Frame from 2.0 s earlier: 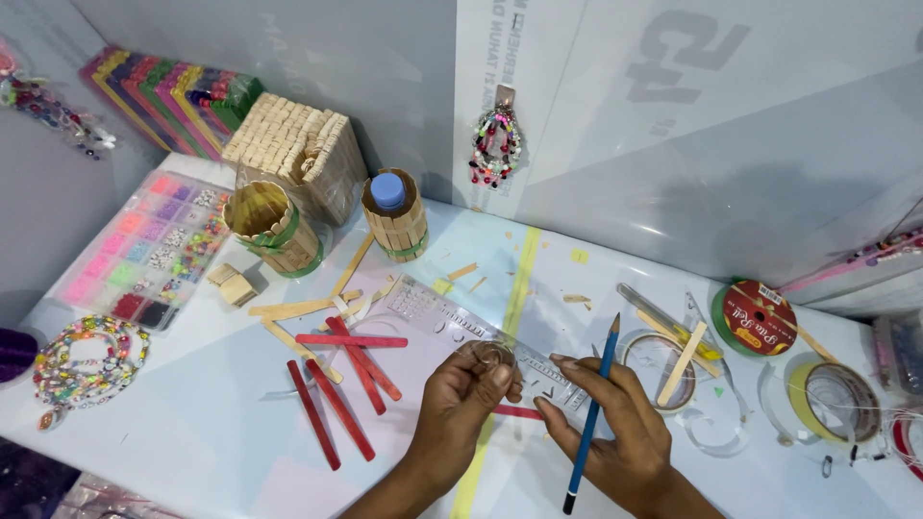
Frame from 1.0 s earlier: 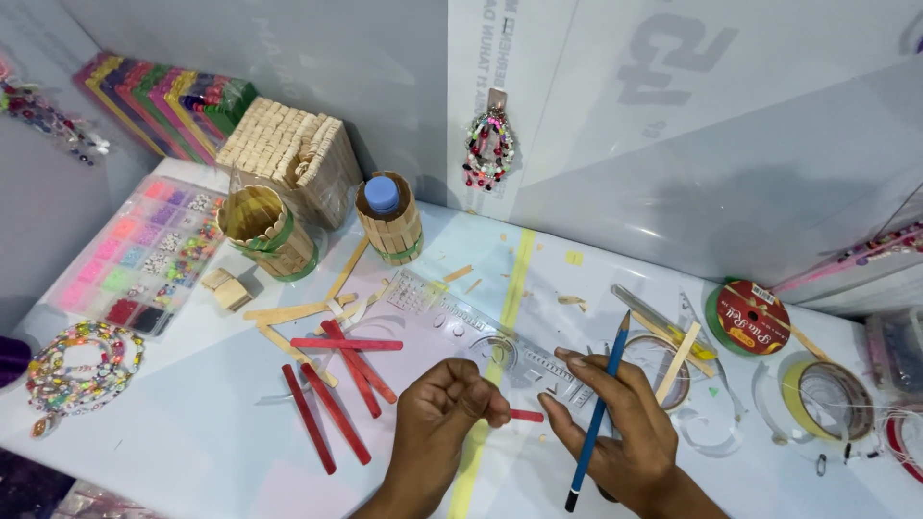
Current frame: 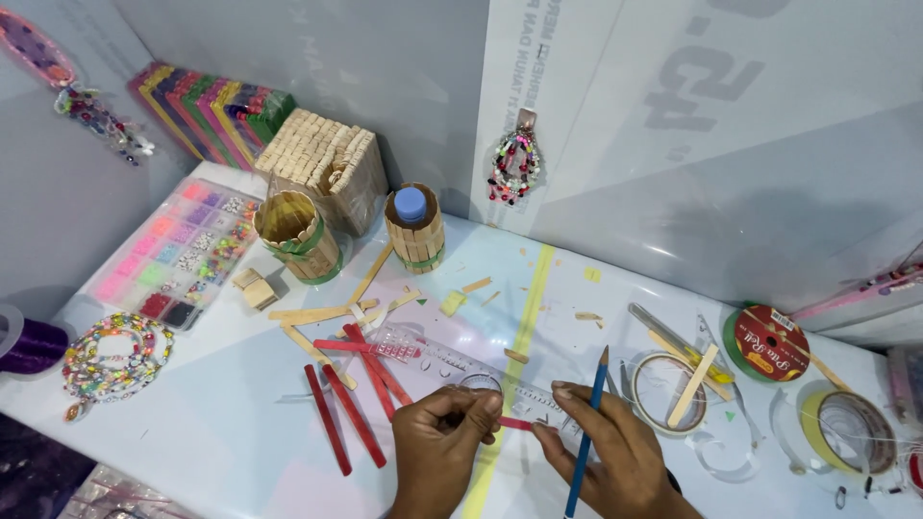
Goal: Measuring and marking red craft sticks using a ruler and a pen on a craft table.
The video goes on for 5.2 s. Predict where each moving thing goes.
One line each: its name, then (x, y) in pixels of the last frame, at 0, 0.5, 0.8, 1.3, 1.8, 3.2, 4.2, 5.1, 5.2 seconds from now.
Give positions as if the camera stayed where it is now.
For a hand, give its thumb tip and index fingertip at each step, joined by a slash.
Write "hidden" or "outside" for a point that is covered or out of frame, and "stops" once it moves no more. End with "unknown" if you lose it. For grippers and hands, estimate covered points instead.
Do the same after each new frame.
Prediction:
clear plastic ruler: (476, 381) (481, 373) (493, 375) (506, 408) stops
blue pencil: (588, 431) (597, 427) (615, 427) (595, 446) (586, 441) stops
left hand: (499, 397)/(499, 418) (498, 394)/(500, 405) (523, 431)/(518, 425) (499, 435)/(511, 396) (502, 441)/(503, 396) (501, 431)/(511, 398) (492, 398)/(511, 383) (507, 438)/(514, 389) (502, 445)/(520, 385)
right hand: (534, 428)/(562, 389) (544, 424)/(575, 379) (566, 422)/(590, 373) (554, 445)/(564, 396) (554, 442)/(558, 394) (554, 430)/(553, 403) stops

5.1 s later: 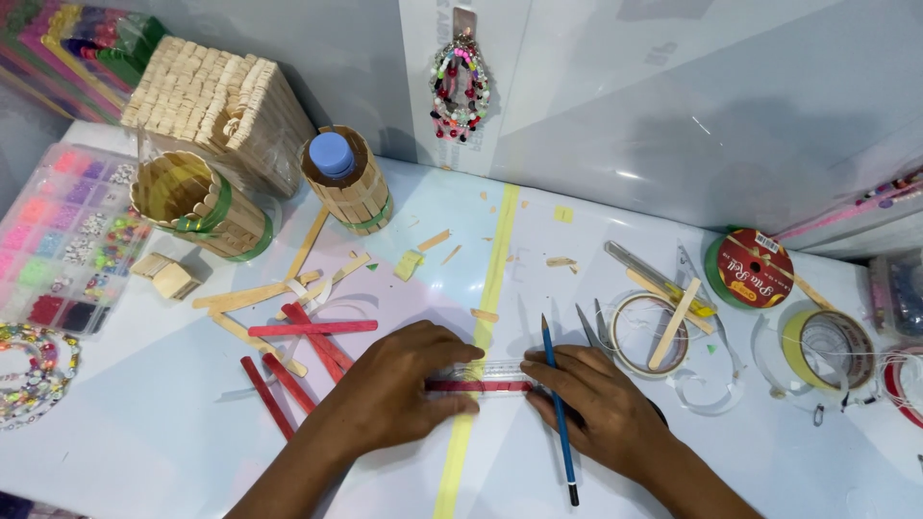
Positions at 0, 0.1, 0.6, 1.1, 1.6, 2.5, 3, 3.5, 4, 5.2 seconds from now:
blue pencil: (558, 408) (558, 408) (557, 408) (556, 401) (558, 401) (571, 400) (580, 383) (562, 390) stops
left hand: (476, 410)/(481, 355) (472, 416)/(486, 350) (475, 399)/(489, 351) (476, 406)/(491, 350) (480, 406)/(492, 352) (477, 401)/(478, 400) (478, 402)/(479, 400) (479, 404)/(482, 396) (479, 407)/(481, 392) (479, 408)/(481, 384)
right hand: (528, 398)/(525, 367) (527, 397)/(524, 365) (527, 398)/(523, 364) (528, 402)/(526, 358) (528, 401)/(526, 357) (543, 394)/(533, 354) (531, 398)/(529, 339) (530, 400)/(520, 350) stops

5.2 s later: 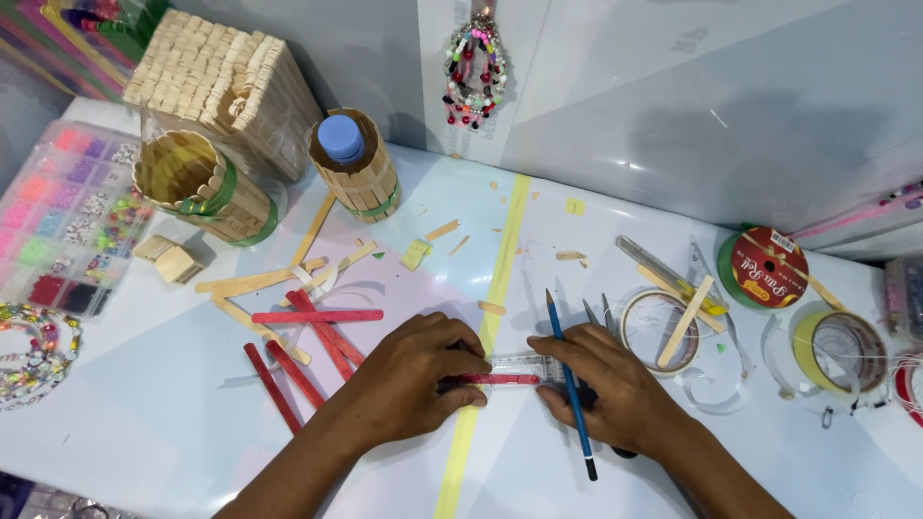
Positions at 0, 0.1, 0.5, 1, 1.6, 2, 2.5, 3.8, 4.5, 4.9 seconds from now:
blue pencil: (570, 383) (570, 384) (570, 385) (569, 385) (570, 386) (568, 387) (588, 379) (583, 342) stops
right hand: (537, 390)/(534, 342) (538, 391)/(534, 343) (538, 390)/(532, 343) (537, 391)/(532, 345) (538, 390)/(531, 347) (538, 391)/(530, 346) (570, 361)/(552, 327) (538, 367)/(520, 364) (539, 365)/(525, 368) (542, 369)/(529, 369)

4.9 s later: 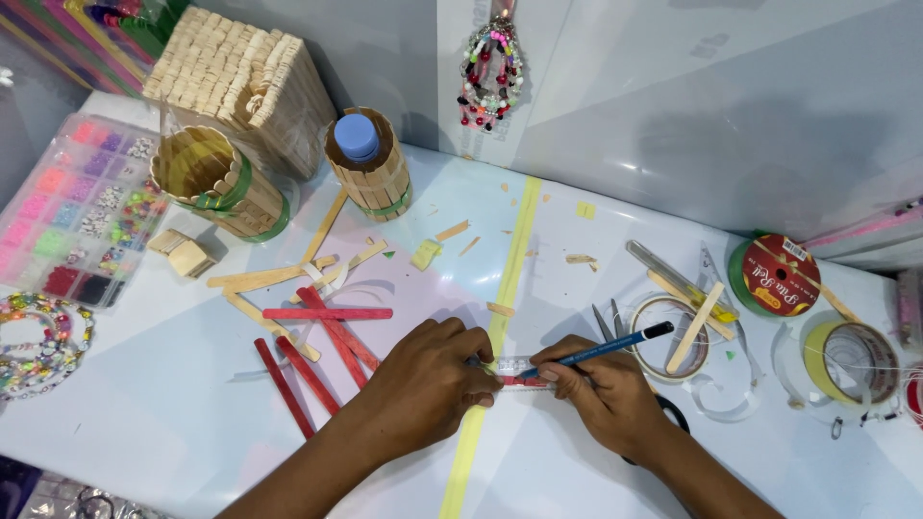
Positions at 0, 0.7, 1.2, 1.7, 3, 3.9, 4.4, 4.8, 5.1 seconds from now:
blue pencil: (594, 352) (593, 368) (593, 369) (585, 358) (588, 363) stops

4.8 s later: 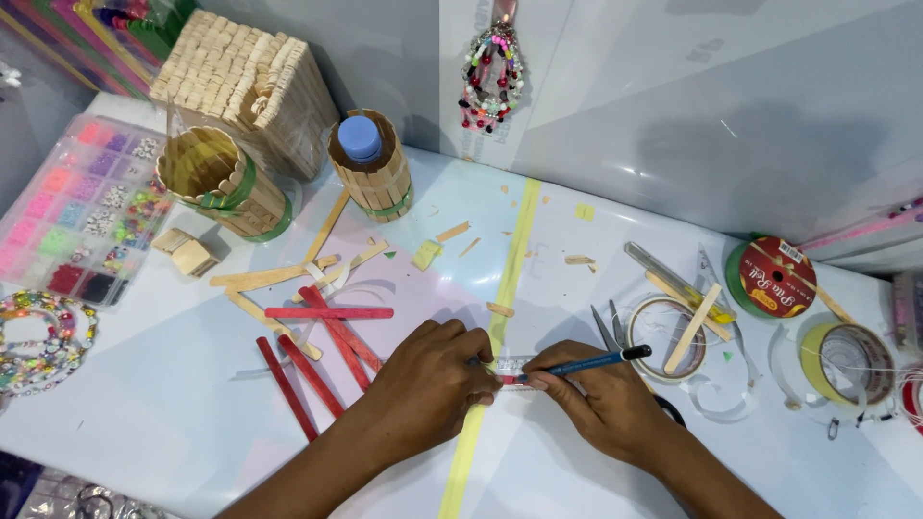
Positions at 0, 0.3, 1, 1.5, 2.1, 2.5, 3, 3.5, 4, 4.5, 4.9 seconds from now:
blue pencil: (583, 363) (582, 366) (579, 387) (575, 387) (572, 391) (570, 390) (567, 389) (565, 389) (563, 391) (595, 345) (581, 349)
left hand: (487, 392)/(491, 391) (487, 392)/(491, 391) (488, 400)/(501, 350) (482, 389)/(502, 349) (470, 388)/(485, 361) (471, 389)/(486, 356) (472, 393)/(484, 352) (475, 395)/(482, 359) (468, 379)/(470, 391) (464, 376)/(468, 393) (453, 381)/(493, 383)
right hand: (538, 378)/(526, 370) (537, 380)/(531, 370) (538, 399)/(537, 354) (536, 401)/(534, 355) (536, 406)/(533, 360) (533, 402)/(531, 359) (532, 402)/(529, 359) (534, 400)/(528, 359) (535, 395)/(527, 362) (543, 366)/(528, 364) (531, 371)/(519, 371)

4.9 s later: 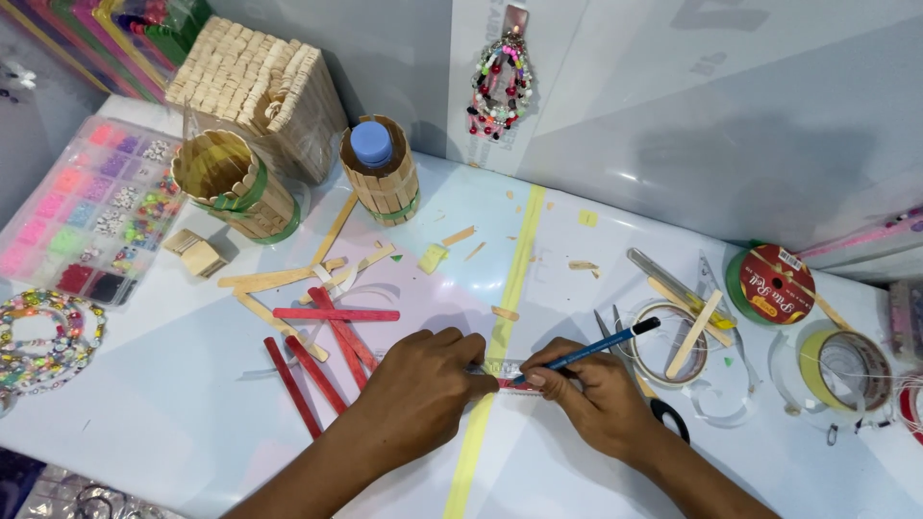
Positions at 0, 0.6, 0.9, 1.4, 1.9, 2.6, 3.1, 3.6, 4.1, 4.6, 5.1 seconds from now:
blue pencil: (586, 352) (574, 360) (574, 363) (577, 373) (561, 374) (552, 390) (591, 364) (583, 365) (560, 352) (579, 349) (567, 390)
left hand: (458, 383)/(497, 385) (467, 386)/(508, 387) (464, 385)/(509, 384) (467, 385)/(509, 384) (463, 384)/(510, 383) (464, 389)/(505, 384) (466, 383)/(510, 380) (462, 385)/(505, 384) (467, 386)/(507, 381) (466, 385)/(505, 382) (476, 389)/(491, 365)
right hand: (536, 373)/(523, 374) (527, 379)/(515, 372) (529, 380)/(515, 375) (529, 384)/(517, 380) (524, 384)/(520, 382) (519, 391)/(520, 390) (536, 381)/(524, 378) (532, 382)/(520, 386) (525, 375)/(522, 371) (531, 370)/(523, 370) (539, 404)/(537, 358)

